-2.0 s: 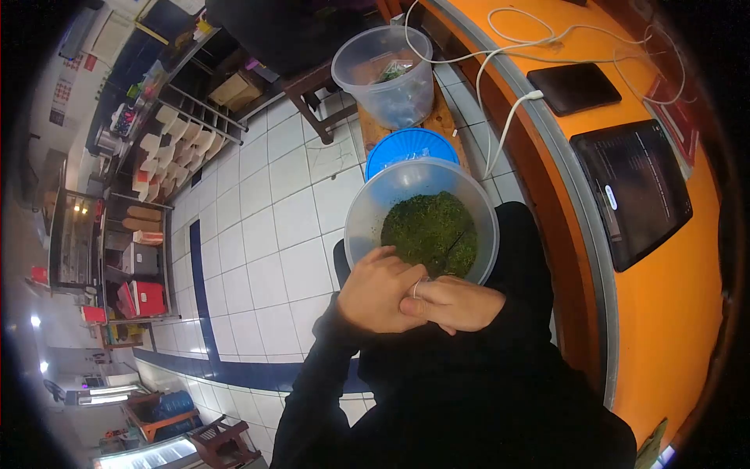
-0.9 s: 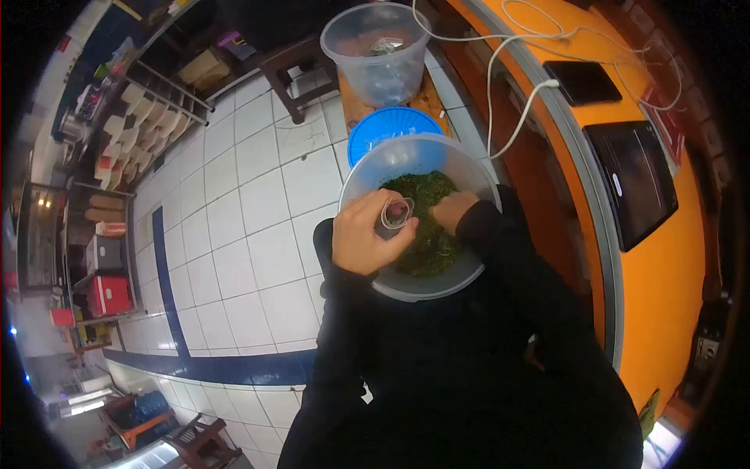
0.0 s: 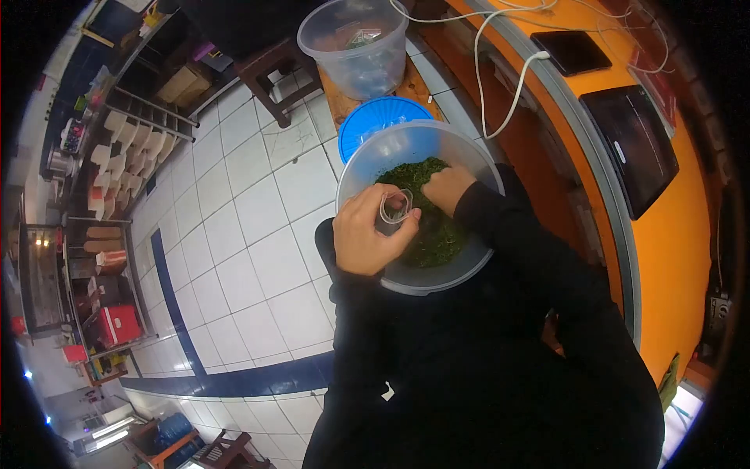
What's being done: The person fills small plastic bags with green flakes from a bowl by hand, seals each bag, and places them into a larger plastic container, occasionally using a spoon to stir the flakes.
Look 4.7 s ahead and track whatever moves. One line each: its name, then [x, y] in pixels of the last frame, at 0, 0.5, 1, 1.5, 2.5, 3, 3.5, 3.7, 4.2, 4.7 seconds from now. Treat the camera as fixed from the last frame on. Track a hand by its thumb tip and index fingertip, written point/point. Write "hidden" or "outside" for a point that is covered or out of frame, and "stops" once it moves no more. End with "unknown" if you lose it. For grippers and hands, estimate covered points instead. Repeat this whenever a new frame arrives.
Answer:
small clear zip bag: [394, 210] [391, 211] [392, 210] [358, 235] [353, 211] [407, 204] [432, 203] [433, 203] [438, 212] [433, 216]
metal spoon: hidden hidden hidden [424, 196] [411, 165] hidden hidden hidden hidden hidden
left hand: [413, 209]/[397, 195] [411, 208]/[395, 195] [412, 207]/[397, 195] [384, 231]/[368, 217] [387, 211]/[370, 197] [433, 207]/[409, 188] [419, 198]/[414, 185] [418, 195]/[414, 185] [430, 198]/[424, 192] [416, 204]/[411, 199]
right hand: [440, 196]/[439, 194] [404, 208]/[408, 208] [411, 209]/[410, 204] [445, 185]/[443, 178] [476, 167]/[469, 153] [441, 200]/[439, 182] [455, 198]/[455, 191] [457, 197]/[457, 191] [448, 201]/[451, 188] [443, 206]/[445, 197]

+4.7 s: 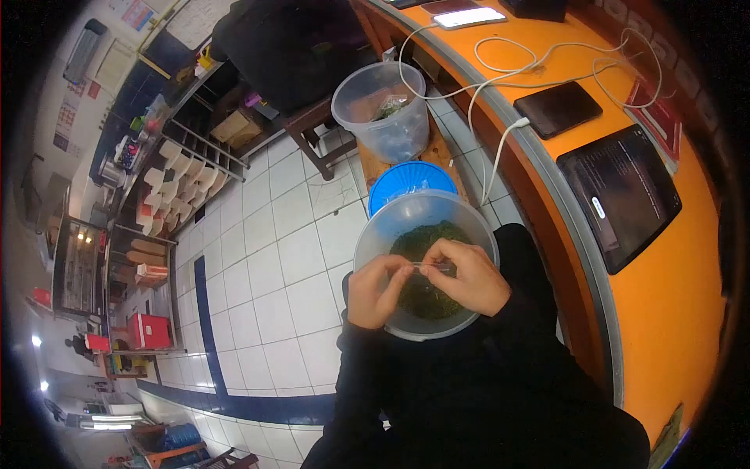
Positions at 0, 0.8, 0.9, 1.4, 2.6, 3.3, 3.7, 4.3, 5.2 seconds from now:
small clear zip bag: [420, 276] [131, 227] [145, 140] hidden hidden hidden hidden hidden hidden
small clear zip bag: hidden hidden hidden hidden [414, 200] [462, 183] [507, 241] [422, 269] [423, 270]
left hand: [407, 265]/[404, 261] [152, 236]/[145, 236] [181, 158]/[174, 157] [375, 205]/[370, 200] [405, 209]/[391, 194] [376, 202]/[355, 192] [361, 286]/[362, 283] [428, 281]/[427, 275] [442, 287]/[438, 283]
right hand: [426, 268]/[430, 260] [448, 263]/[452, 260] [448, 264]/[454, 262] [502, 218]/[496, 240] [426, 200]/[432, 197] [466, 185]/[473, 179] [502, 264]/[508, 257] [438, 291]/[438, 274] [448, 289]/[448, 275]

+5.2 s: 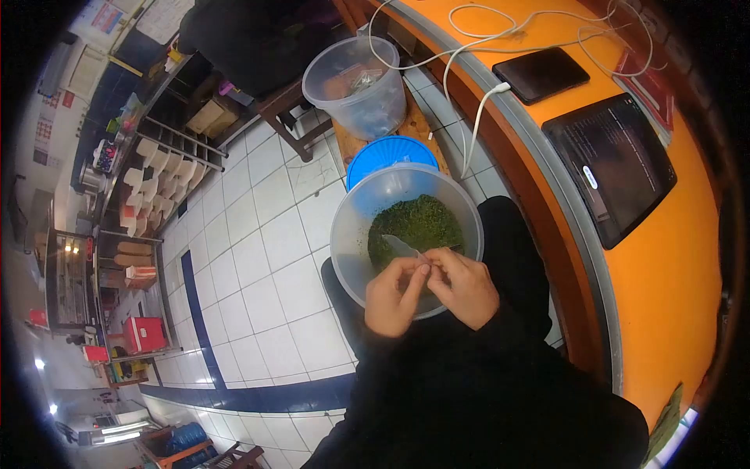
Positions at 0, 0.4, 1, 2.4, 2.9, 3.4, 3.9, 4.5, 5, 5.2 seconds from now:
small clear zip bag: [402, 249] [410, 247] [419, 256] [404, 347] [406, 302] [401, 304] [392, 306] [380, 307] [368, 299] [358, 284]
left hand: [424, 267]/[420, 262] [421, 266]/[417, 268] [410, 271]/[406, 275] [421, 309]/[413, 308] [415, 313]/[411, 268] [417, 311]/[407, 284] [410, 315]/[399, 289] [399, 317]/[392, 285] [395, 306]/[386, 283] [380, 289]/[371, 271]
right hand: [431, 268]/[430, 253] [426, 274]/[433, 266] [437, 261]/[447, 257] [436, 332]/[430, 335] [411, 301]/[402, 301] [396, 317]/[419, 314] [384, 319]/[403, 312] [374, 314]/[375, 307] [374, 313]/[372, 305] [389, 279]/[382, 269]

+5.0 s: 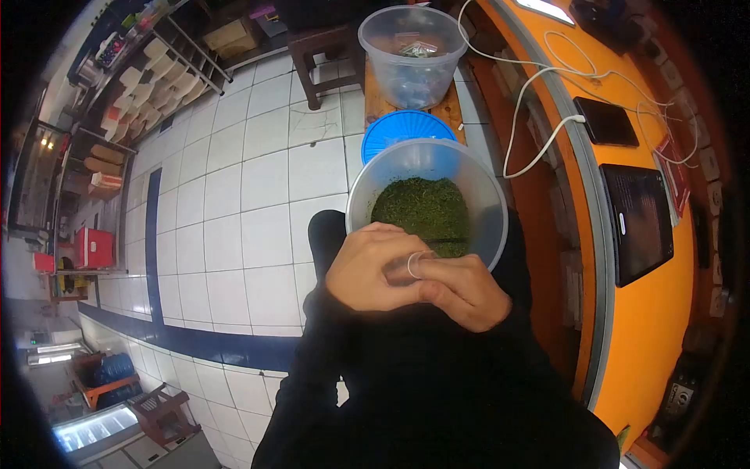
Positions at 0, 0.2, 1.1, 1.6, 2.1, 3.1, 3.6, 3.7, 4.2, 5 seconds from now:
small clear zip bag: [402, 269] [394, 249] [393, 221] [392, 221] [390, 220] [391, 218] [368, 234] [375, 231] [414, 218] [425, 226]
metal spoon: [445, 242] [439, 242] [415, 243] [412, 221] [411, 223] [407, 225] [441, 209] [446, 205] hidden hidden
left hand: [427, 283]/[424, 256] [419, 261]/[412, 239] [414, 221]/[407, 206] [413, 222]/[404, 206] [412, 219]/[402, 205] [412, 217]/[401, 203] [391, 240]/[382, 218] [396, 239]/[384, 215] [429, 228]/[416, 203] [446, 228]/[419, 206]
right hand: [416, 286]/[402, 276] [445, 253]/[433, 239] [431, 236]/[432, 234] [430, 213]/[431, 211] [407, 216]/[410, 216] [423, 220]/[421, 217] [469, 204]/[467, 197] [478, 202]/[476, 194] [443, 223]/[440, 209] [459, 228]/[457, 211]

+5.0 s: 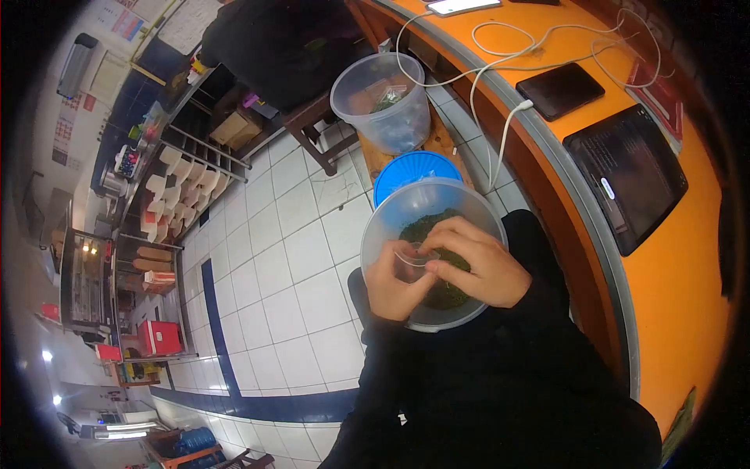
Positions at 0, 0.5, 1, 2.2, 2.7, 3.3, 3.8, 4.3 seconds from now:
small clear zip bag: [414, 266] [429, 267] [429, 263] [426, 276] [427, 272] [109, 195] hidden hidden
left hand: [438, 261]/[410, 249] [412, 257]/[411, 248] [411, 254]/[409, 250] [432, 267]/[425, 262] [406, 271]/[400, 268] [141, 200]/[140, 210] [369, 165]/[364, 160] [396, 193]/[390, 192]
right hand: [435, 261]/[433, 246] [446, 254]/[448, 248] [445, 252]/[449, 246] [442, 265]/[443, 257] [444, 261]/[445, 255] [492, 240]/[493, 233] [519, 206]/[516, 218] [441, 182]/[441, 181]

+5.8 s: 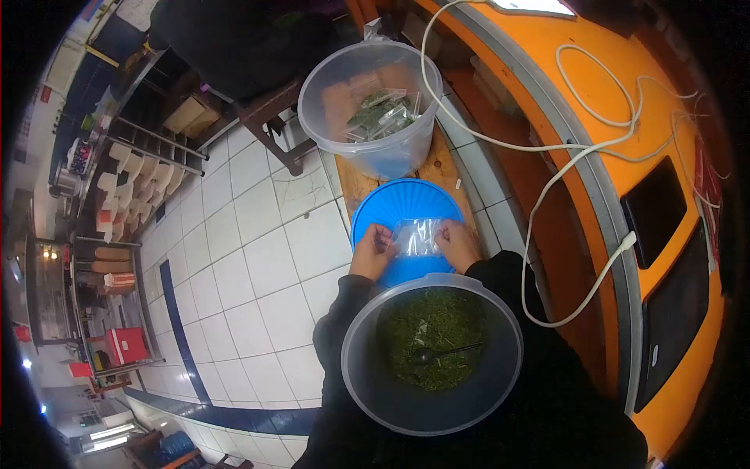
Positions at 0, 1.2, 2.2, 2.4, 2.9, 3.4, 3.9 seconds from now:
small clear zip bag: [418, 237] [541, 385] [423, 424] [423, 422] [462, 426] [440, 436] outside
left hand: [396, 246]/[387, 233] [395, 434]/[390, 427] [450, 434]/[448, 420] [452, 435]/[448, 425] [454, 433]/[442, 435] [441, 438]/[426, 437] outside
right hand: [436, 231]/[442, 231] [542, 380]/[543, 373] [463, 420]/[455, 406] [464, 416]/[468, 411] [481, 410]/[490, 410] [462, 431]/[460, 427] outside/[477, 457]

